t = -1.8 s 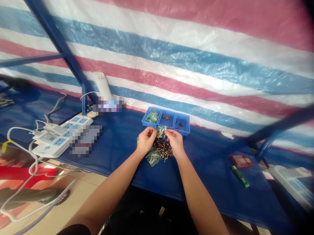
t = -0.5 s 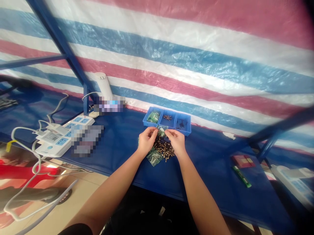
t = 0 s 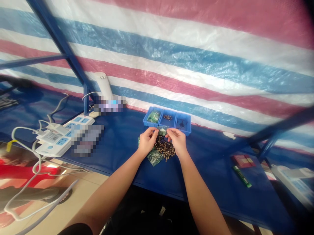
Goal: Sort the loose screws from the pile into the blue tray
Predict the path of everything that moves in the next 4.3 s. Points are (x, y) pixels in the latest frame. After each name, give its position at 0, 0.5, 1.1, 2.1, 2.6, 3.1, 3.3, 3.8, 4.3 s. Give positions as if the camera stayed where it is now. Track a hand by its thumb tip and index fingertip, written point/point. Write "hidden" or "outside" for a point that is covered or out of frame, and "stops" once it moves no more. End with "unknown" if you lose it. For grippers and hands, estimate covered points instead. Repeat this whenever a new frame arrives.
small green circuit board: (162, 132) (162, 131) (163, 132) (161, 129) (153, 116) stops
left hand: (157, 131)/(157, 131) (158, 131)/(156, 127) (161, 134)/(161, 132) (159, 133)/(159, 129) (149, 121)/(149, 118) (154, 123)/(155, 122) (154, 123)/(154, 123) (149, 130)/(148, 130) (151, 130)/(151, 131)
right hand: (169, 129)/(167, 130) (167, 131)/(168, 128) (168, 131)/(168, 128) (166, 132)/(165, 130) (165, 132)/(163, 130) (164, 133)/(162, 132) (163, 135)/(160, 134) (162, 137)/(158, 137) (161, 137)/(157, 137)

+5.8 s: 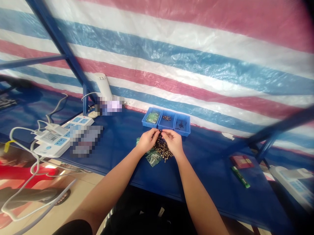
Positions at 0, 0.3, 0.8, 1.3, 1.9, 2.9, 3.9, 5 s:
small black screw: (161, 131) (161, 132) (161, 131) (160, 132) (177, 128) hidden hidden hidden
right hand: (164, 133)/(162, 131) (164, 133)/(163, 130) (163, 134)/(162, 130) (163, 133)/(162, 131) (179, 128)/(180, 127) (168, 138)/(166, 137) (163, 134)/(162, 131) (163, 133)/(163, 131)

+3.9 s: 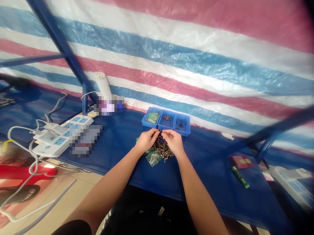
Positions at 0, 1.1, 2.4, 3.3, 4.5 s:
right hand: (163, 133)/(162, 131) (163, 133)/(163, 131) (163, 133)/(163, 130) (165, 132)/(164, 130) (168, 138)/(165, 137)

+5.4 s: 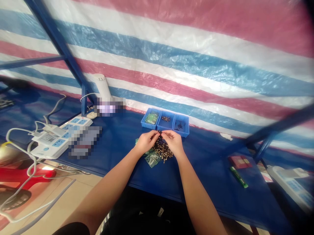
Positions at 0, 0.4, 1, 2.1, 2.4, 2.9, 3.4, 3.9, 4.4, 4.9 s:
small black screw: (160, 132) (160, 132) (160, 132) (161, 132) (161, 132) (161, 132) (171, 129) hidden hidden hidden
right hand: (162, 134)/(162, 132) (162, 134)/(162, 132) (162, 134)/(161, 132) (162, 134)/(161, 132) (162, 134)/(161, 132) (162, 134)/(161, 132) (172, 129)/(173, 127) (169, 136)/(166, 133) (166, 138)/(164, 135) (166, 137)/(164, 136)

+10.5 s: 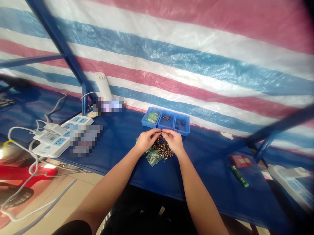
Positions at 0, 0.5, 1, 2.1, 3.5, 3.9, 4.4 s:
small black screw: (161, 131) (161, 131) (161, 131) (174, 128) hidden hidden hidden
right hand: (163, 134)/(162, 130) (163, 134)/(161, 130) (162, 134)/(161, 131) (173, 129)/(173, 127) (163, 135)/(162, 136) (163, 134)/(163, 132) (163, 134)/(161, 131)

